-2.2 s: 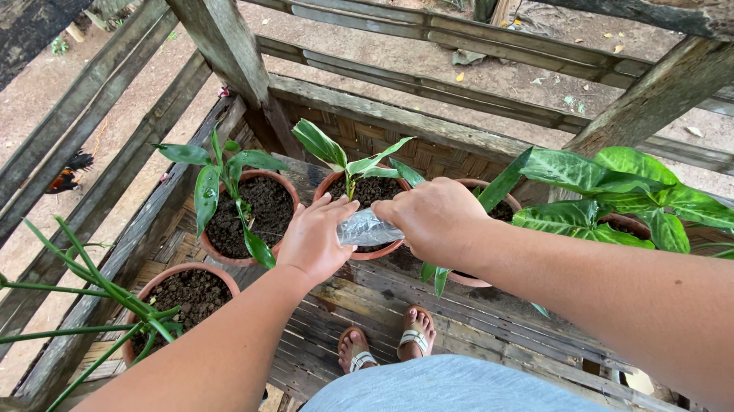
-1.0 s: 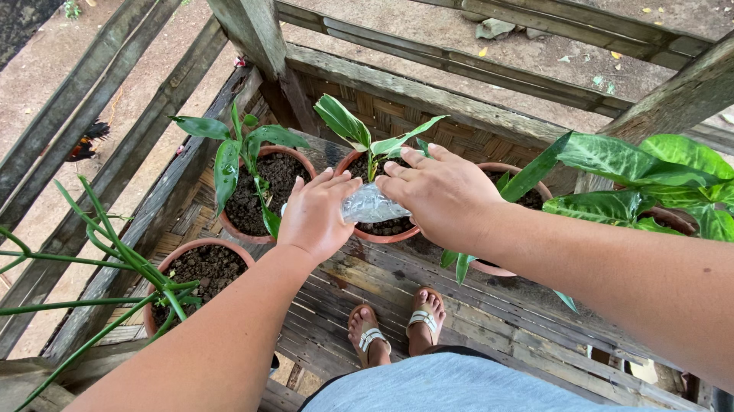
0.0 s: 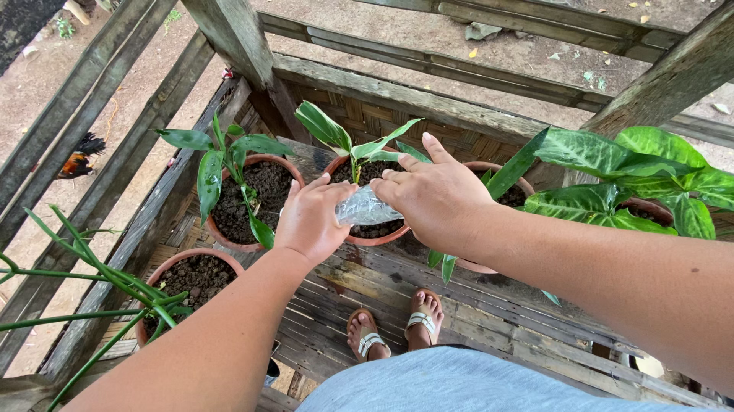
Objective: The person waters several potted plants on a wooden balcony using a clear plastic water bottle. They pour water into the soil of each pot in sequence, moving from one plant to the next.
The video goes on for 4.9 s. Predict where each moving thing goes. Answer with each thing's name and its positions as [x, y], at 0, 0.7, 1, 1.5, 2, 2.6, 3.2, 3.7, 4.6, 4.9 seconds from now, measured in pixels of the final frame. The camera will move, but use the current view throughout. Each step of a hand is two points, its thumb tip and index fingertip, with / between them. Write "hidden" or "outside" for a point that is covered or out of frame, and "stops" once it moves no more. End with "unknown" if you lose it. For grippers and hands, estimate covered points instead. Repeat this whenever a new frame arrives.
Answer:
clear plastic water bottle: [374, 207] [385, 213] [383, 216] [388, 216] [381, 217] [380, 205] [380, 204] [377, 206] [378, 203] [386, 199]
left hand: [348, 223]/[355, 190] [362, 232]/[367, 196] [360, 234]/[365, 199] [366, 238]/[371, 200] [357, 237]/[364, 202] [357, 226]/[361, 191] [354, 223]/[361, 187] [351, 226]/[357, 189] [354, 223]/[361, 188] [361, 217]/[370, 181]
right hand: [414, 209]/[375, 186] [423, 213]/[390, 196] [422, 213]/[386, 197] [424, 213]/[389, 198] [421, 217]/[384, 199] [422, 208]/[390, 191] [421, 205]/[381, 182] [414, 203]/[377, 184] [416, 204]/[387, 185] [425, 204]/[394, 179]

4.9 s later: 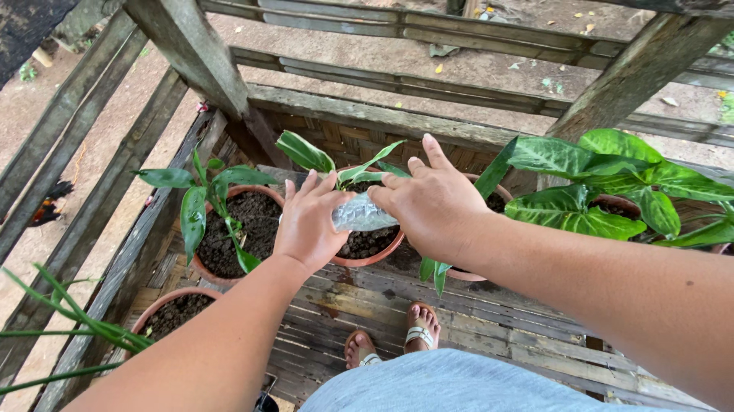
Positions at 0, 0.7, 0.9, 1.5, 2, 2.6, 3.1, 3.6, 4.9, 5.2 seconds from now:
clear plastic water bottle: [369, 213] [380, 217] [376, 218] [362, 232] [354, 241] [352, 239] [363, 231] [355, 224] [358, 216] [358, 216]
left hand: [347, 233]/[353, 197] [356, 233]/[366, 199] [355, 233]/[364, 201] [340, 251]/[346, 218] [334, 258]/[336, 227] [332, 259]/[333, 228] [345, 251]/[346, 217] [339, 246]/[338, 211] [339, 236]/[346, 200] [339, 233]/[346, 199]
right hand: [407, 214]/[375, 193] [423, 224]/[385, 197] [416, 221]/[387, 201] [398, 232]/[367, 217] [386, 233]/[353, 227] [386, 232]/[352, 228] [401, 224]/[376, 222] [390, 218]/[366, 212] [395, 220]/[381, 212] [396, 219]/[365, 195]

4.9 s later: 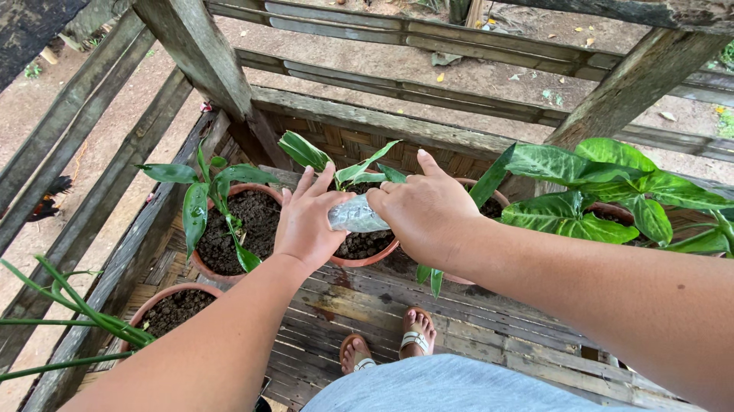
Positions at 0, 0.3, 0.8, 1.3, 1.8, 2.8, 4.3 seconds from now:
clear plastic water bottle: [365, 214] [365, 214] [367, 214] [366, 222] [366, 228] [375, 227] [354, 224]
left hand: [344, 233]/[353, 198] [345, 230]/[353, 197] [348, 235]/[354, 198] [350, 244]/[355, 206] [351, 250]/[353, 210] [359, 248]/[361, 209] [339, 245]/[339, 206]
right hand: [401, 219]/[388, 211] [402, 218]/[373, 193] [407, 221]/[387, 203] [406, 224]/[385, 209] [406, 227]/[385, 218] [415, 229]/[393, 220] [390, 219]/[368, 216]

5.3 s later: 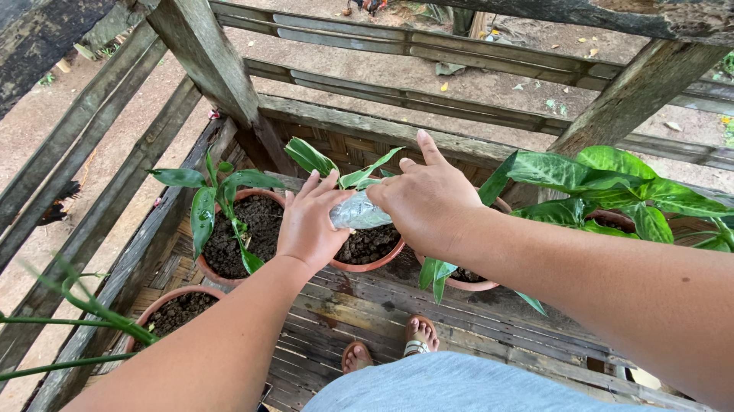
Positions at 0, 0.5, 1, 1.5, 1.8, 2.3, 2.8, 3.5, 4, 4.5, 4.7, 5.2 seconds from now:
clear plastic water bottle: [366, 211] [367, 212] [365, 216] [362, 209] [371, 204] [381, 210] [377, 226] [367, 229] [373, 229] [387, 234] [381, 229] [383, 240]
left hand: [349, 234]/[353, 194] [349, 235]/[354, 196] [347, 238]/[351, 199] [346, 229]/[350, 192] [352, 224]/[361, 188] [361, 230]/[371, 195] [361, 247]/[363, 208] [351, 250]/[349, 215] [344, 251]/[345, 209] [340, 274]/[339, 194] [334, 274]/[330, 196] [314, 267]/[330, 201]
right hand: [408, 226]/[388, 207] [410, 227]/[383, 200] [411, 230]/[379, 204] [411, 230]/[381, 197] [421, 235]/[397, 201] [431, 240]/[410, 213] [425, 229]/[401, 224] [412, 225]/[384, 226] [400, 247]/[369, 221] [409, 244]/[388, 210] [397, 235]/[381, 209] [395, 246]/[363, 194]

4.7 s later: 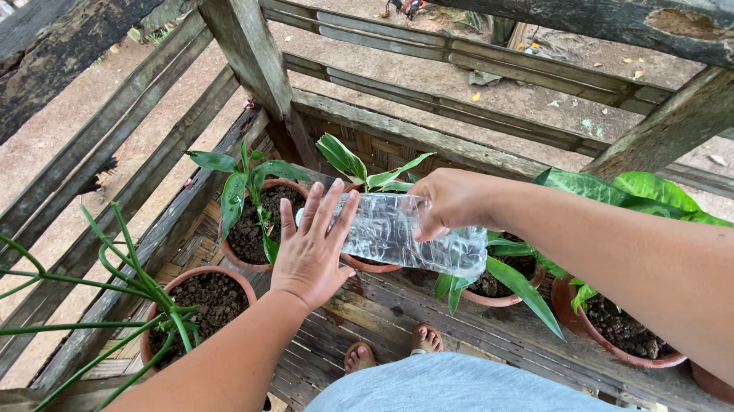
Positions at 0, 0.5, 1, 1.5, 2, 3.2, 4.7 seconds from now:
clear plastic water bottle: [401, 232] [402, 243] [392, 236] [393, 223] [382, 221] stops
left hand: [349, 272]/[354, 194] [330, 262]/[353, 199] [336, 262]/[359, 190] [337, 264]/[362, 192] [352, 247]/[363, 171] [351, 233]/[355, 215] [347, 227]/[356, 198]
right hand: [418, 240]/[403, 211] [415, 251]/[386, 195] [432, 300]/[372, 203] [422, 235]/[382, 202] [407, 240]/[371, 209] [424, 253]/[362, 202] [414, 231]/[372, 202]

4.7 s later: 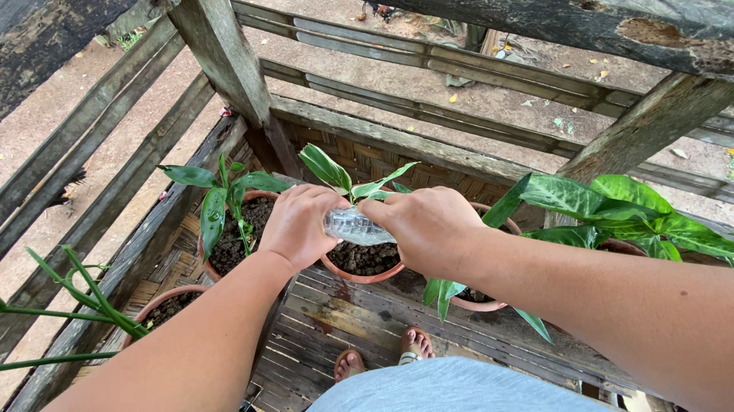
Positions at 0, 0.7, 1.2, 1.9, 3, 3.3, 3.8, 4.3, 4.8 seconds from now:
clear plastic water bottle: [369, 227] [378, 228] [370, 223] [371, 222] [375, 239] [375, 233] [382, 228] [390, 232] [385, 239]
left hand: [335, 237]/[344, 207] [340, 231]/[352, 210] [334, 218]/[348, 203] [331, 224]/[345, 202] [344, 245]/[346, 225] [343, 238]/[345, 216] [352, 237]/[353, 213] [360, 242]/[362, 220] [354, 250]/[356, 225]
right hand: [404, 239]/[361, 211] [421, 247]/[388, 219] [406, 240]/[387, 213] [408, 239]/[377, 208] [412, 245]/[373, 225] [412, 239]/[373, 218] [425, 240]/[379, 213] [431, 241]/[390, 221] [421, 243]/[382, 226]

